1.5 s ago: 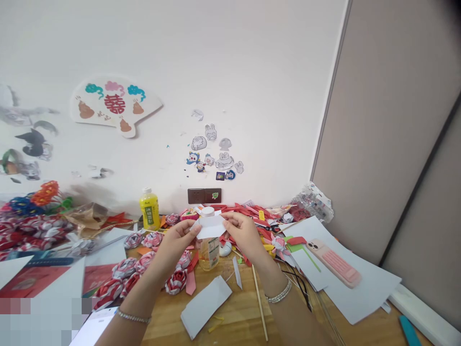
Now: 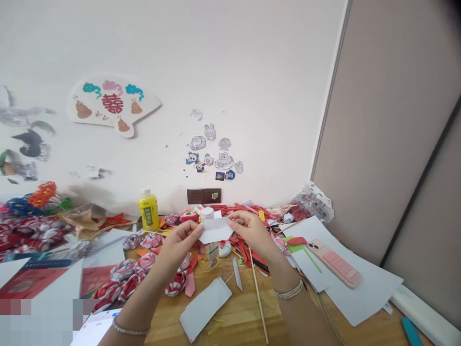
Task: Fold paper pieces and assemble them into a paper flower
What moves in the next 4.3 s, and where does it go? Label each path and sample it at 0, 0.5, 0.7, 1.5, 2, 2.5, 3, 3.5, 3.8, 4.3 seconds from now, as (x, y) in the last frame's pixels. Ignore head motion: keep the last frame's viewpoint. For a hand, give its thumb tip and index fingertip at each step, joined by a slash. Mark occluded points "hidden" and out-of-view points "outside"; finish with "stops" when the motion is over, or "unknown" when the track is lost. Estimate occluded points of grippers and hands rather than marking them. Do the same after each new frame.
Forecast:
folded white paper piece: (215, 230) (215, 233) (211, 229) (214, 220) (211, 223) (215, 223) (216, 228) (216, 229) (218, 222) (217, 236)
left hand: (206, 227)/(202, 237) (205, 227)/(201, 240) (200, 225)/(198, 236) (207, 225)/(202, 240) (210, 226)/(209, 242) (215, 230)/(213, 237) (206, 225)/(209, 225) (212, 229)/(210, 232) (213, 229)/(210, 224) (213, 229)/(211, 226)
right hand: (229, 223)/(225, 220) (227, 222)/(226, 228) (225, 223)/(225, 231) (225, 224)/(227, 241) (222, 231)/(225, 244) (223, 227)/(228, 238) (227, 222)/(233, 240) (222, 228)/(221, 234) (226, 223)/(222, 226) (217, 232)/(224, 245)

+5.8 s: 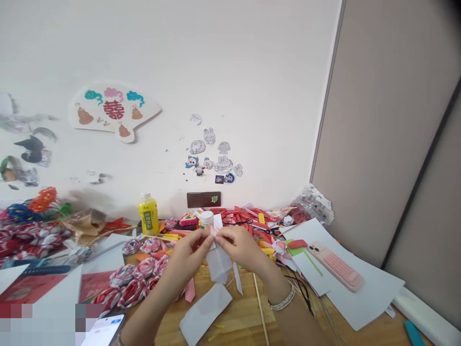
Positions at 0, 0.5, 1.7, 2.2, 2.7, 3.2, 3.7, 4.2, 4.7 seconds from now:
folded white paper piece: (218, 260) (214, 261) (206, 225) (206, 223) (207, 224) (199, 224) (199, 223) (194, 222) (198, 225)
left hand: (214, 237)/(217, 243) (211, 235)/(212, 241) (218, 236)/(216, 248) (217, 236)/(215, 245) (217, 235)/(213, 247) (214, 232)/(211, 242) (214, 232)/(208, 243) (209, 230)/(207, 239) (212, 231)/(208, 248)
right hand: (216, 238)/(225, 249) (216, 239)/(224, 249) (218, 234)/(220, 239) (217, 235)/(222, 240) (218, 233)/(224, 245) (213, 234)/(216, 245) (212, 240)/(216, 249) (210, 245)/(215, 248) (215, 238)/(218, 245)

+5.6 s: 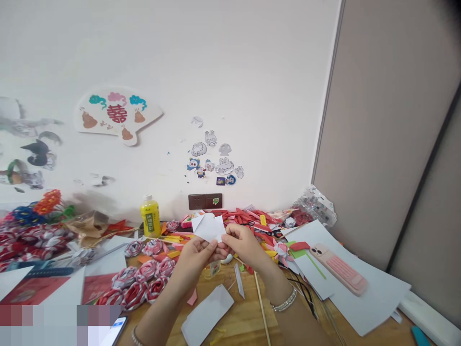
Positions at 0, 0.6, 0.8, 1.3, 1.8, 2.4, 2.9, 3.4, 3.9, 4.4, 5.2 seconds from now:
folded white paper piece: (207, 228) (211, 228) (214, 228) (215, 231) (217, 233) (219, 239) (219, 238) (219, 241) (215, 242) (214, 237) (212, 233)
left hand: (224, 240)/(221, 245) (222, 239)/(221, 238) (216, 235)/(218, 235) (209, 232)/(207, 231) (209, 232)/(208, 233) (212, 237)/(211, 232) (210, 234)/(209, 230) (212, 238)/(211, 236) (209, 234)/(207, 244) (206, 230)/(205, 235) (215, 233)/(212, 238)
right hand: (223, 238)/(229, 243) (223, 238)/(227, 245) (224, 239)/(223, 243) (228, 237)/(230, 242) (228, 229)/(226, 234) (227, 232)/(225, 238) (228, 231)/(223, 236) (227, 229)/(232, 240) (225, 230)/(227, 240) (223, 236)/(218, 235) (222, 233)/(227, 246)

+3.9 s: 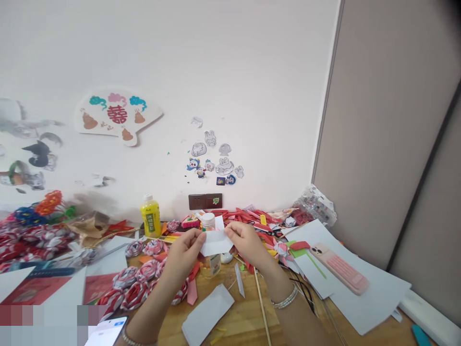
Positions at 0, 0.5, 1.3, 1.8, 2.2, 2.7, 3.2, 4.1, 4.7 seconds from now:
folded white paper piece: (215, 242) (214, 237) (212, 233) (221, 255) (219, 249) (215, 238) (218, 250) (215, 258) (214, 256)
left hand: (209, 233)/(207, 244) (206, 230)/(205, 235) (214, 233)/(212, 238) (215, 248)/(212, 259) (215, 239)/(214, 248) (210, 232)/(207, 237) (217, 242)/(217, 244) (216, 241)/(214, 250) (213, 240)/(213, 249)
right hand: (225, 230)/(227, 240) (222, 236)/(218, 235) (222, 233)/(227, 245) (223, 236)/(223, 243) (224, 239)/(224, 243) (224, 237)/(221, 235) (224, 241)/(224, 245) (223, 240)/(224, 248) (223, 241)/(223, 249)

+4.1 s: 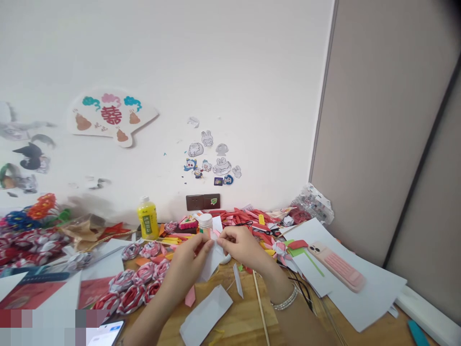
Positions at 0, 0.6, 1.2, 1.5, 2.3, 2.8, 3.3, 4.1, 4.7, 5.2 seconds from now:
folded white paper piece: (212, 259) (211, 258) (212, 257) (213, 259) (211, 265) (211, 266) (213, 259) (209, 241) (208, 240) (208, 245)
left hand: (213, 242)/(212, 252) (210, 241)/(210, 250) (212, 240)/(213, 250) (214, 242)/(215, 250) (216, 242)/(214, 255) (210, 241)/(211, 249) (207, 238)/(208, 241) (202, 237)/(203, 235) (199, 237)/(200, 234) (202, 237)/(204, 242)
right hand: (220, 241)/(221, 249) (220, 242)/(221, 250) (217, 241)/(219, 250) (218, 241)/(219, 250) (218, 248)/(219, 256) (215, 243)/(220, 253) (218, 237)/(221, 247) (218, 235)/(216, 237) (218, 233)/(215, 229) (219, 233)/(215, 234)

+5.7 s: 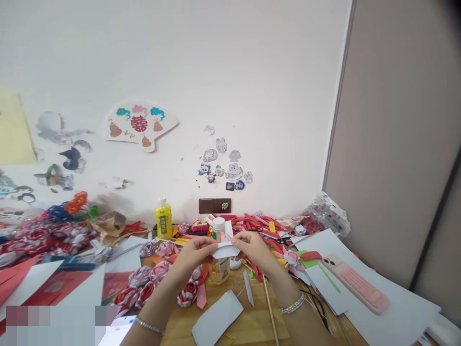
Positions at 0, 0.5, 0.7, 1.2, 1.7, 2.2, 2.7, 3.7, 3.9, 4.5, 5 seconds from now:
folded white paper piece: (225, 250) (225, 249) (223, 248) (223, 248) (227, 257) (228, 258) (229, 255) (225, 270) (225, 269) (227, 251) (220, 246)
left hand: (220, 243)/(221, 247) (220, 243)/(220, 245) (220, 242)/(219, 245) (221, 241)/(220, 245) (228, 247)/(224, 254) (227, 249)/(225, 258) (224, 249)/(223, 257) (229, 261)/(220, 272) (230, 260)/(219, 272) (219, 249)/(216, 260) (221, 244)/(220, 247)
right hand: (230, 239)/(230, 245) (231, 240)/(231, 244) (231, 240)/(230, 244) (230, 240)/(229, 243) (227, 248)/(227, 251) (231, 248)/(232, 253) (237, 245)/(237, 251) (231, 251)/(231, 256) (230, 252)/(229, 256) (236, 238)/(237, 243) (228, 239)/(230, 231)

